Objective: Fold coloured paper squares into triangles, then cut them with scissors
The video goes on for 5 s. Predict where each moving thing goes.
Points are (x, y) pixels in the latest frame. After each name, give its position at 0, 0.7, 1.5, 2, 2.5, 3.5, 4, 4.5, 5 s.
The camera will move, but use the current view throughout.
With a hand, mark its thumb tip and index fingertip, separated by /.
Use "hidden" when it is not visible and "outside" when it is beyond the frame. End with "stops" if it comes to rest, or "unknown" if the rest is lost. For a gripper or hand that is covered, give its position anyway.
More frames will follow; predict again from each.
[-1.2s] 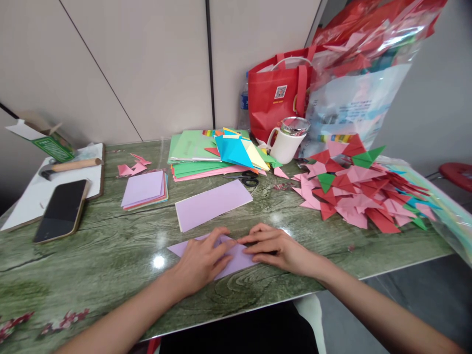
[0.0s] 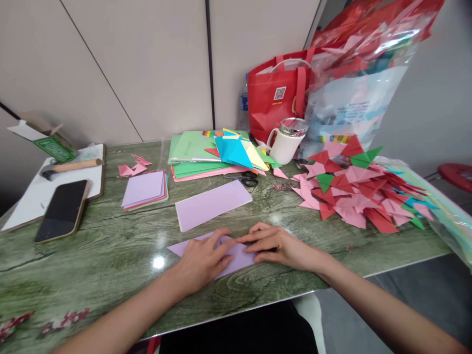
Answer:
left hand: (228, 255)/(235, 242) (227, 256)/(237, 248) (221, 266)/(244, 260) (224, 267)/(244, 261) (226, 267)/(244, 261) (229, 266)/(246, 261) (230, 265)/(246, 260) (230, 264)/(246, 260) (226, 264)/(242, 263)
right hand: (254, 264)/(240, 252) (255, 259)/(240, 251) (259, 258)/(256, 254) (255, 257)/(254, 257) (256, 256)/(256, 257) (258, 259)/(259, 255) (258, 256)/(261, 256) stops

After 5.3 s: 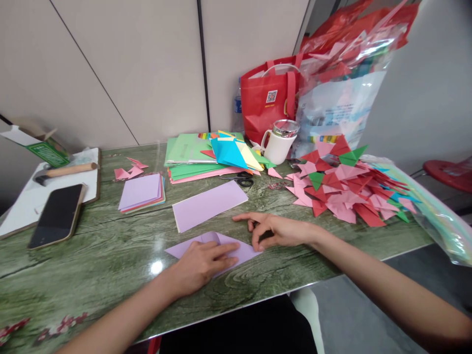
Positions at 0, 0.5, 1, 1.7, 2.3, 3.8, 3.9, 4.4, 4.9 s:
purple folded paper: (214, 251) (213, 251) (213, 251) (211, 252) (214, 253) (222, 150) (218, 150) (218, 150) (211, 178)
purple paper sheet: (211, 205) (211, 205) (211, 205) (211, 205) (211, 205) (209, 206) (209, 206) (213, 212) (217, 216)
left hand: (222, 264)/(239, 262) (225, 264)/(238, 261) (224, 269)/(238, 258) (223, 271)/(238, 258) (219, 268)/(239, 260) (189, 226)/(191, 224) (189, 225)/(191, 225) (193, 229)/(194, 222) (200, 242)/(202, 230)
right hand: (256, 251)/(256, 255) (250, 248)/(244, 254) (247, 254)/(230, 246) (235, 243)/(215, 235) (261, 255)/(254, 258) (236, 152)/(238, 141) (226, 174)/(224, 164) (211, 222)/(207, 222) (226, 184)/(228, 176)

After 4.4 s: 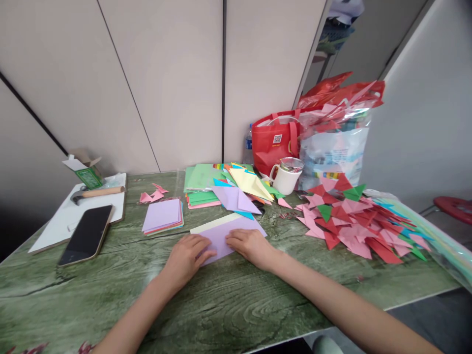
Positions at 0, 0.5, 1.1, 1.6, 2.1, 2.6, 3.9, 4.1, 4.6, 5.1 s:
purple folded paper: (236, 200) (231, 205) (241, 164) (245, 173) (250, 175) stops
purple paper sheet: (230, 238) (234, 242) (234, 241) (235, 242) (236, 245) (239, 255) (259, 266) (259, 264) (257, 273) (258, 274)
left hand: (215, 253)/(214, 246) (220, 268)/(222, 255) (220, 264)/(222, 256) (222, 274)/(223, 254) (217, 282)/(222, 249) (214, 288)/(221, 248) (229, 277)/(232, 248) (226, 271)/(229, 243) (232, 305)/(239, 282) (231, 324)/(240, 282)
right hand: (230, 247)/(226, 247) (242, 211)/(244, 203) (250, 173)/(249, 166) (250, 191)/(244, 183) (235, 275)/(226, 247) (238, 284)/(230, 261) (249, 285)/(243, 269) (249, 287)/(237, 277) (249, 270)/(236, 267) (248, 268)/(239, 269)

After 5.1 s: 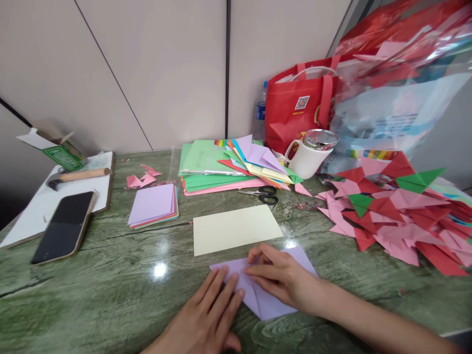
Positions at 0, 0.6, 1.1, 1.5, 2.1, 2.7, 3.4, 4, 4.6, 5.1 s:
left hand: (232, 337)/(244, 293) (232, 353)/(245, 291) (238, 345)/(244, 290) (235, 340)/(241, 292) (235, 343)/(242, 293) (231, 340)/(241, 291) (238, 337)/(237, 275) outside/(261, 305) outside/(262, 311) (221, 345)/(233, 284)
right hand: (255, 277)/(243, 277) (256, 277)/(242, 275) (255, 278)/(241, 273) (255, 277)/(242, 274) (256, 276)/(245, 278) (256, 275)/(243, 277) (255, 277)/(247, 280) (255, 284)/(249, 280) (247, 307)/(240, 304) (266, 325)/(246, 312)

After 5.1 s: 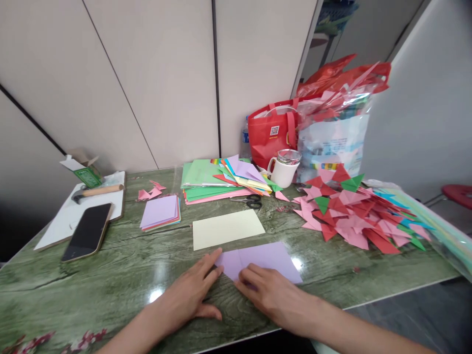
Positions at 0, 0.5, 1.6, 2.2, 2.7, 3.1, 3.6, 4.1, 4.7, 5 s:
purple paper sheet: (257, 265) (257, 265) (246, 267) (232, 270) (233, 269) stops
left hand: (216, 320)/(226, 270) (208, 282)/(209, 260) (232, 271)/(240, 272) (222, 269)/(244, 262) (234, 279)/(245, 271) (228, 280)/(249, 282) (231, 278)/(251, 281) (229, 278)/(250, 280) (226, 277)/(248, 281) (223, 277)/(247, 282)
right hand: (251, 298)/(236, 290) (264, 309)/(249, 303) (268, 264)/(260, 240) (259, 283)/(243, 268) (259, 272)/(243, 265) (262, 276)/(242, 266) (263, 272)/(242, 265) (263, 271)/(248, 269) (268, 272)/(250, 268) (268, 270)/(254, 268)

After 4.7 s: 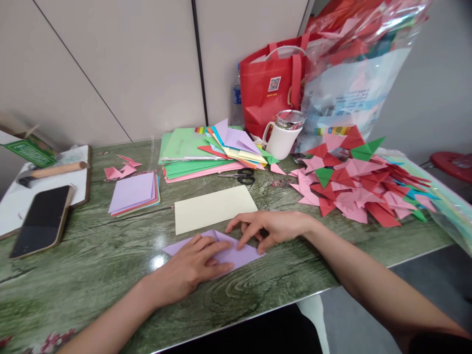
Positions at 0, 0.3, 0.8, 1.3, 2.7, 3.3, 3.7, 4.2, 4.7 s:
purple paper sheet: (217, 253) (217, 252) (216, 255) (214, 255) (212, 257) (206, 256) (231, 133) (228, 137) (228, 137)
pale yellow paper sheet: (215, 209) (215, 209) (215, 209) (215, 209) (215, 209) (215, 209) (215, 209) (215, 207) (228, 224)
left hand: (211, 264)/(236, 267) (208, 265)/(234, 268) (208, 264)/(234, 268) (215, 266)/(236, 268) (205, 263)/(234, 262) (169, 224)/(181, 211) (183, 232)/(191, 224) (174, 236)/(192, 225) (186, 258)/(204, 255)
right hand: (258, 257)/(237, 254) (257, 254)/(242, 253) (268, 260)/(252, 265) (253, 265)/(232, 253) (266, 260)/(259, 256) (254, 221)/(245, 226) (260, 147)/(259, 136) (253, 168)/(250, 154) (220, 246)/(214, 240)

